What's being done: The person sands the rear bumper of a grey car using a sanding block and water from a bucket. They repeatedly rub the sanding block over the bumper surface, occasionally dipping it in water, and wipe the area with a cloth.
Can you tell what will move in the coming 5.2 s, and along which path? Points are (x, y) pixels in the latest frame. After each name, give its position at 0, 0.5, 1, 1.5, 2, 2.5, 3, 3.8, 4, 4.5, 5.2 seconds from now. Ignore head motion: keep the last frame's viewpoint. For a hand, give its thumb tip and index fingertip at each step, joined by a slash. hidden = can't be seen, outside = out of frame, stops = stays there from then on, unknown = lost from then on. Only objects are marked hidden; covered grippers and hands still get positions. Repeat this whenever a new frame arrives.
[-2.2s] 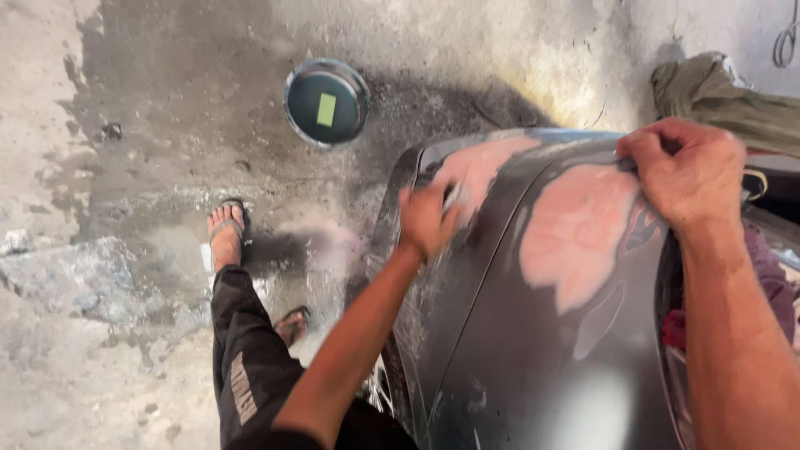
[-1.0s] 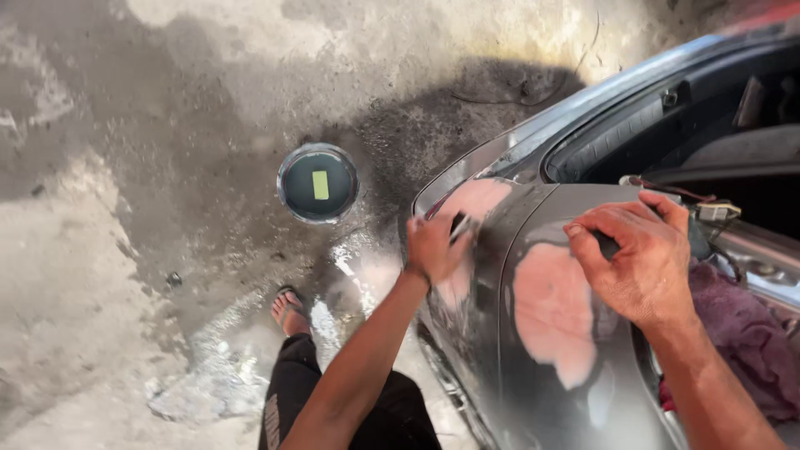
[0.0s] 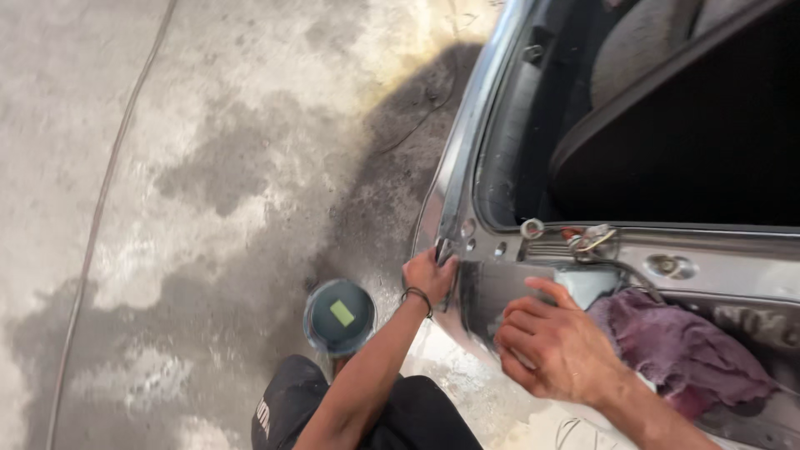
sandpaper-wrapped sanding block: (442, 265) (426, 289) (365, 353) (300, 343) (262, 322) (270, 341) (447, 363) (455, 346) (472, 365) (465, 356) (466, 367)
left hand: (457, 265)/(444, 265) (439, 272)/(435, 278) (381, 348)/(381, 353) (310, 370)/(308, 370) (343, 328)/(332, 329) (315, 336)/(315, 334) (436, 408)/(440, 403) (522, 388)/(534, 395) (529, 391)/(539, 400) stops
right hand: (506, 352)/(508, 346) (482, 355)/(490, 349) (359, 341)/(371, 348) (308, 345)/(317, 344) (269, 335)/(275, 330) (280, 355)/(283, 352) (456, 363)/(456, 352) (486, 366)/(471, 367) (495, 370)/(482, 369) (496, 373)/(489, 377) (483, 368)/(472, 371)

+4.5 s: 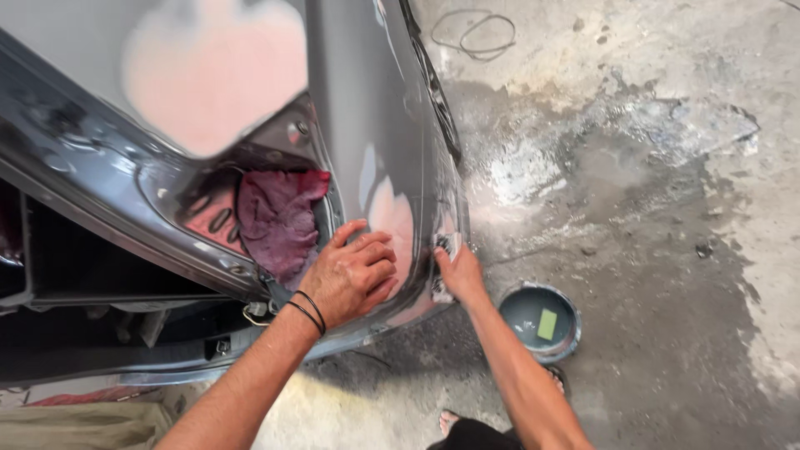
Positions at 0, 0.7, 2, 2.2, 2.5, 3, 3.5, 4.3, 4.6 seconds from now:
sandpaper-wrapped sanding block: (445, 265) (455, 254) (457, 236) (454, 257) (452, 239) (452, 248) (454, 274) (404, 343) (424, 327)
left hand: (391, 280)/(387, 273) (393, 283)/(390, 276) (391, 291)/(394, 283) (391, 290)/(393, 284) (391, 291)/(394, 282) (392, 288)/(392, 281) (393, 289)/(395, 282) (410, 281)/(417, 265) (422, 270)/(429, 252)
right hand: (437, 237)/(449, 231) (442, 246)/(456, 243) (446, 226)/(459, 222) (445, 252)/(459, 244) (442, 236)/(454, 233) (443, 235)/(459, 234) (445, 268)/(463, 263) (412, 325)/(430, 323) (419, 318)/(437, 317)

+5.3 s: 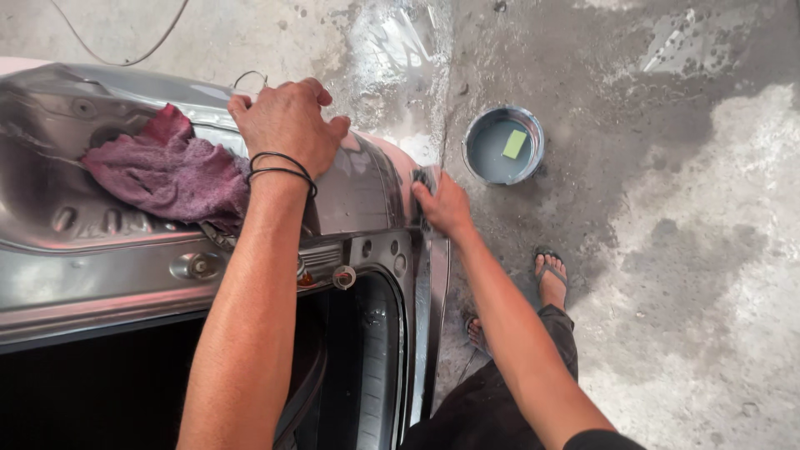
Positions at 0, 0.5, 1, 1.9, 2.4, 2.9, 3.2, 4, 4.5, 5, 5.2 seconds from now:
sandpaper-wrapped sanding block: (425, 191) (416, 179) (412, 169) (425, 202) (421, 231) (423, 234) (421, 216) (416, 170) (410, 174) (401, 161) (417, 195)
left hand: (341, 125)/(323, 105) (345, 115)/(330, 105) (345, 112)/(327, 108) (343, 109)/(328, 105) (344, 114)/(330, 103) (345, 119)/(329, 107) (344, 119)/(329, 109) (336, 135)/(321, 123) (330, 135)/(316, 125) stops
right hand: (412, 193)/(423, 181) (402, 180)/(418, 171) (393, 163)/(409, 152) (412, 196)/(425, 185) (410, 211)/(422, 190) (411, 212)/(423, 201) (411, 210)/(422, 196) (402, 170)/(410, 157) (397, 170)/(408, 163) (386, 160)/(393, 147) (398, 187)/(407, 176)

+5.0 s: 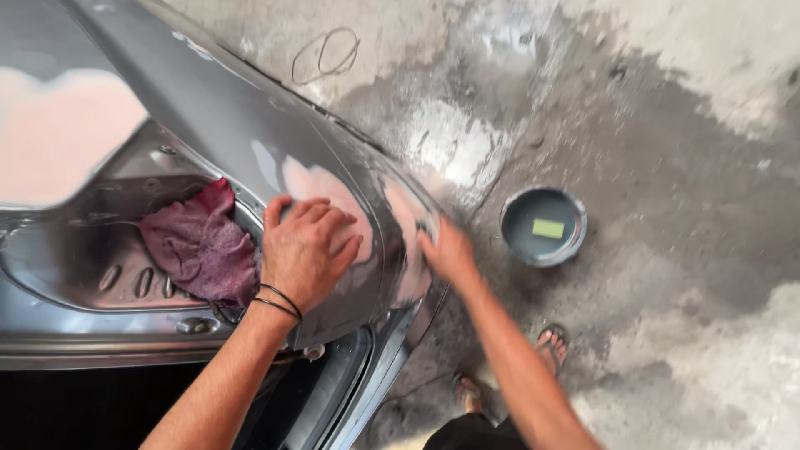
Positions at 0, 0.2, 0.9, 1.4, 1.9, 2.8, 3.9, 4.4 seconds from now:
sandpaper-wrapped sanding block: (429, 238) (426, 278) (427, 244) (429, 274) (419, 318) (428, 302) (431, 243) (415, 220)
left hand: (355, 240)/(350, 222) (356, 237)/(350, 223) (358, 234)/(352, 222) (372, 225)/(362, 207) (377, 217)/(365, 196) (367, 232)/(358, 209) (354, 247)/(355, 227) (351, 248)/(351, 229)
right hand: (415, 233)/(428, 219) (413, 265)/(427, 254) (413, 243)/(432, 238) (418, 268)/(434, 259) (411, 296)/(425, 277) (418, 282)/(432, 266) (416, 236)/(425, 226) (393, 209)/(400, 196)

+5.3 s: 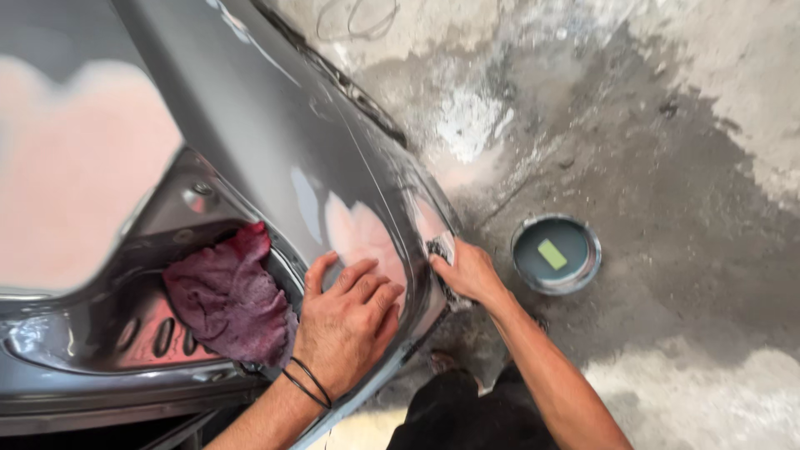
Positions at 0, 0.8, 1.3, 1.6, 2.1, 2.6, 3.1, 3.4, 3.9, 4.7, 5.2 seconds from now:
sandpaper-wrapped sanding block: (445, 265) (440, 254) (453, 261) (446, 237) (456, 254) (456, 293) (439, 331) (459, 308) (430, 340) stops
left hand: (392, 311)/(395, 290) (391, 303)/(394, 287) (393, 302)/(395, 285) (393, 304)/(395, 287) (394, 303)/(396, 286) (401, 294)/(403, 273) (415, 273)/(417, 254) (416, 271)/(418, 249) (410, 264)/(416, 249) (409, 262)/(415, 243) (417, 273)/(418, 252)
right hand: (428, 247)/(436, 230) (428, 248)/(434, 233) (435, 254)/(440, 233) (428, 234)/(438, 227) (442, 262)/(455, 251) (442, 287)/(459, 271) (439, 311)/(458, 293) (444, 303)/(461, 293) (431, 322)/(448, 308) (429, 331)/(445, 314) (424, 330)/(441, 315)

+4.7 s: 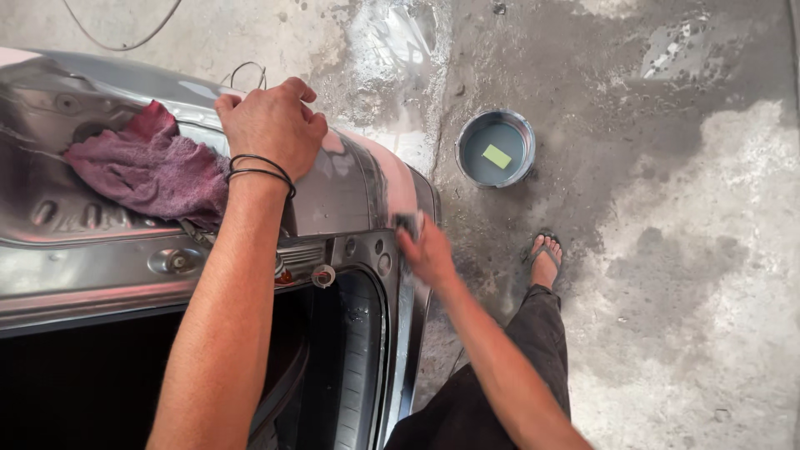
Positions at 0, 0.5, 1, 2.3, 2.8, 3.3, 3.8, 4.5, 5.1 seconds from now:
sandpaper-wrapped sanding block: (409, 235) (408, 232) (398, 191) (365, 141) (498, 170) (505, 137) (481, 155) (463, 124) (458, 139)
left hand: (315, 116)/(310, 100) (325, 118)/(315, 101) (316, 126)/(306, 102) (314, 134)/(302, 125) (301, 145)/(273, 134) (510, 188)/(489, 171) (494, 199)/(482, 192) (502, 202)/(481, 196) (492, 194)/(487, 191)
right hand: (397, 216)/(404, 200) (392, 217)/(403, 204) (387, 190)/(390, 172) (336, 144)/(349, 152) (477, 167)/(479, 176) (489, 136)/(489, 142) (472, 154)/(471, 152) (448, 119)/(446, 123) (445, 138)/(439, 135)

